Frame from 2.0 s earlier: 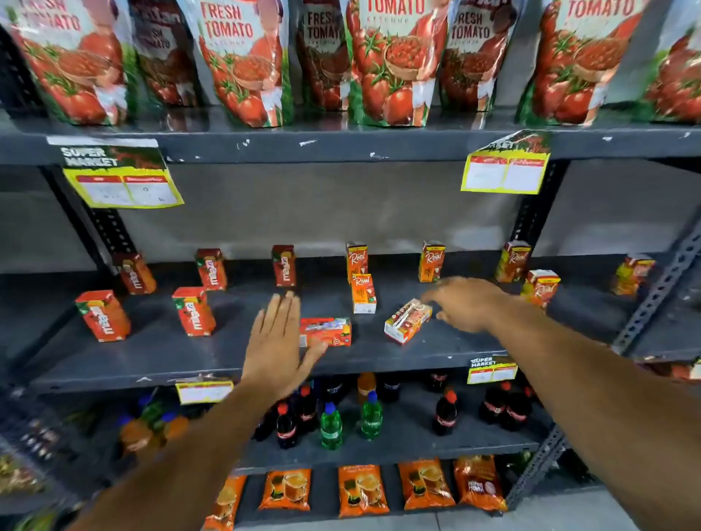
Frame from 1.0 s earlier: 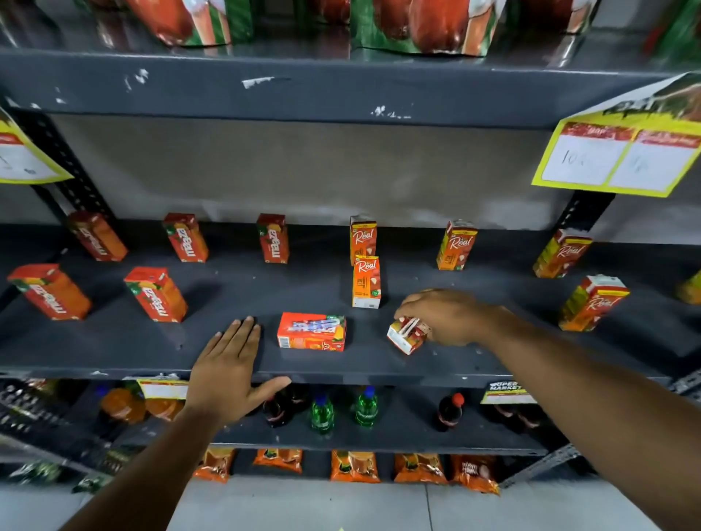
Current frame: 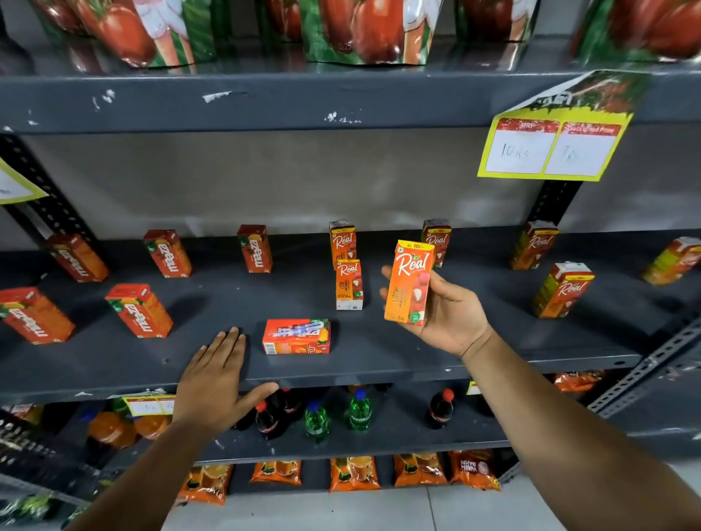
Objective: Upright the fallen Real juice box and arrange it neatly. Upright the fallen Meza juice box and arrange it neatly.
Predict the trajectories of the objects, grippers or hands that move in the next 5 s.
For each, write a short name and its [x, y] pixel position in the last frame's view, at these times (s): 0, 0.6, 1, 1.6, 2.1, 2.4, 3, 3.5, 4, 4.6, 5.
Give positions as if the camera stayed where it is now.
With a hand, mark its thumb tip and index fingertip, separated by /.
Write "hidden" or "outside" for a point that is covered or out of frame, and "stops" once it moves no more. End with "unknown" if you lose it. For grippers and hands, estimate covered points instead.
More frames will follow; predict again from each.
orange Real juice box: [409, 282] [441, 273] [455, 285] [458, 291] stops
orange Real juice box: [349, 285] [349, 285] [349, 285] [349, 285] [349, 285] [349, 285] [347, 285] [365, 277] [384, 280] [386, 286] [367, 292]
left hand: [272, 382]/[240, 336] [271, 382]/[240, 334] [272, 381]/[240, 335] [272, 382]/[240, 336] [271, 382]/[240, 335] [271, 382]/[241, 333] [263, 383]/[226, 328] [259, 384]/[225, 329] [260, 383]/[227, 329] [260, 384]/[228, 329] [218, 394]/[189, 341]
right hand: [422, 273]/[394, 259] [447, 255]/[440, 248] [461, 276]/[458, 260] [468, 287]/[461, 263] [474, 289]/[467, 262] [465, 270]/[479, 233] [311, 283]/[350, 268] [354, 285]/[380, 274] [362, 290]/[396, 284] [362, 302]/[407, 287] [308, 350]/[308, 302]

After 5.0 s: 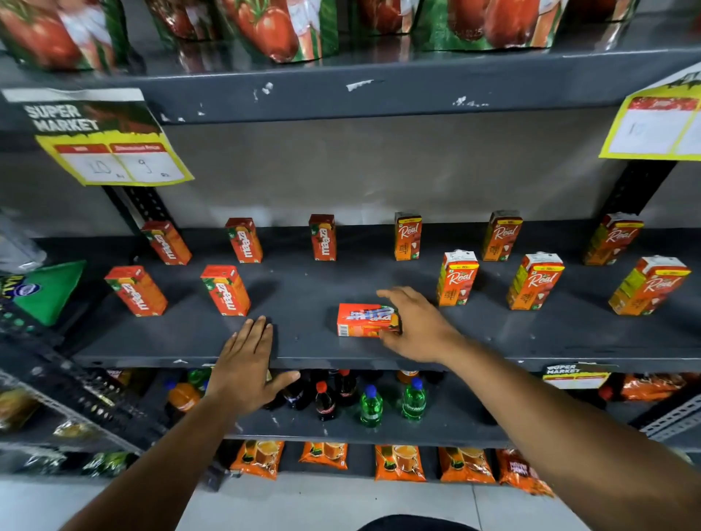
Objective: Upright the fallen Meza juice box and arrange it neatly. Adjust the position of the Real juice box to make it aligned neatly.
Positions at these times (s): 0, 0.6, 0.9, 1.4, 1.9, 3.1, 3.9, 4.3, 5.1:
orange Real juice box: [457, 278] [457, 278] [457, 278] [457, 278] [457, 278] [455, 277] [429, 288] [424, 287] [419, 288]
red Maaza juice box: [367, 320] [360, 304] [371, 298] [327, 285] [309, 295] stops
left hand: [297, 369]/[268, 320] [296, 373]/[265, 325] [295, 376]/[266, 326] stops
right hand: [380, 333]/[378, 288] [352, 281]/[363, 270] [345, 257]/[374, 271] [309, 252]/[335, 255] [277, 269]/[316, 266] [458, 303]/[469, 257] [437, 312]/[433, 283] [433, 310]/[427, 281] [426, 309]/[423, 280]

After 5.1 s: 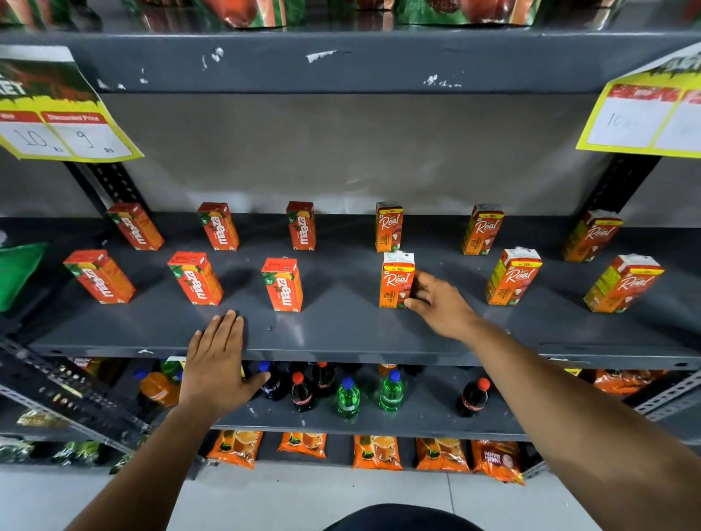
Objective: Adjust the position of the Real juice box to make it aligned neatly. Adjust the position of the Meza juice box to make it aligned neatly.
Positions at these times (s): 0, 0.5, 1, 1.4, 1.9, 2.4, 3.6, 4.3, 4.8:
orange Real juice box: [513, 276] [513, 276] [512, 276] [498, 278] stops
orange Real juice box: [622, 284] [622, 284] [622, 284] [622, 284] [622, 284] [617, 285] [609, 273] stops
left hand: [267, 373]/[237, 319] [266, 373]/[237, 320] [267, 370]/[236, 321] [272, 369]/[237, 321] [272, 372]/[234, 321] [267, 378]/[231, 333] [229, 387]/[205, 332] [233, 387]/[205, 330] [228, 394]/[205, 329]
right hand: [404, 302]/[402, 272] [427, 298]/[441, 261] [484, 298]/[523, 273] [470, 299]/[503, 279] [543, 300]/[594, 277] [590, 306]/[647, 287] [396, 211]/[390, 186] [392, 210]/[381, 198] [391, 209]/[379, 202]

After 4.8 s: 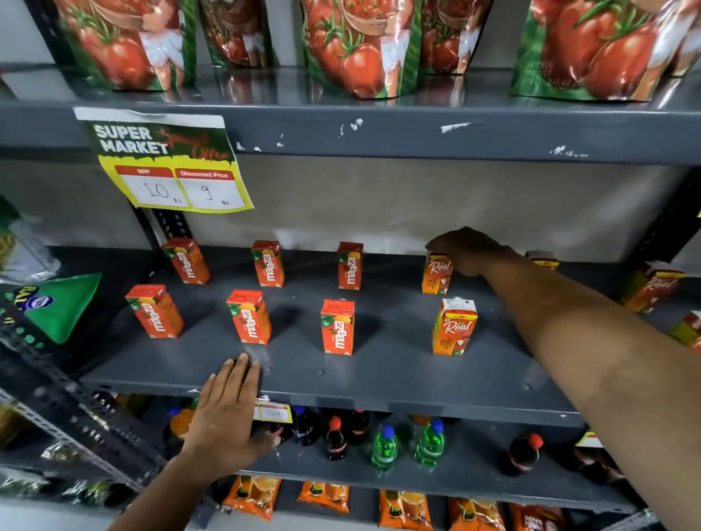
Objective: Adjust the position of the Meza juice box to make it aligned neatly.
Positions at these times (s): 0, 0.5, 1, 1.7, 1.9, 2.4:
left hand: [275, 442]/[253, 369] [270, 436]/[247, 367] [257, 438]/[234, 372] [258, 436]/[236, 371] [252, 437]/[236, 374] [192, 433]/[177, 373]
right hand: [442, 253]/[428, 245] [400, 249]/[386, 236] [320, 359]/[344, 319] [337, 347]/[349, 328] [337, 348]/[351, 327] [241, 351]/[262, 308]

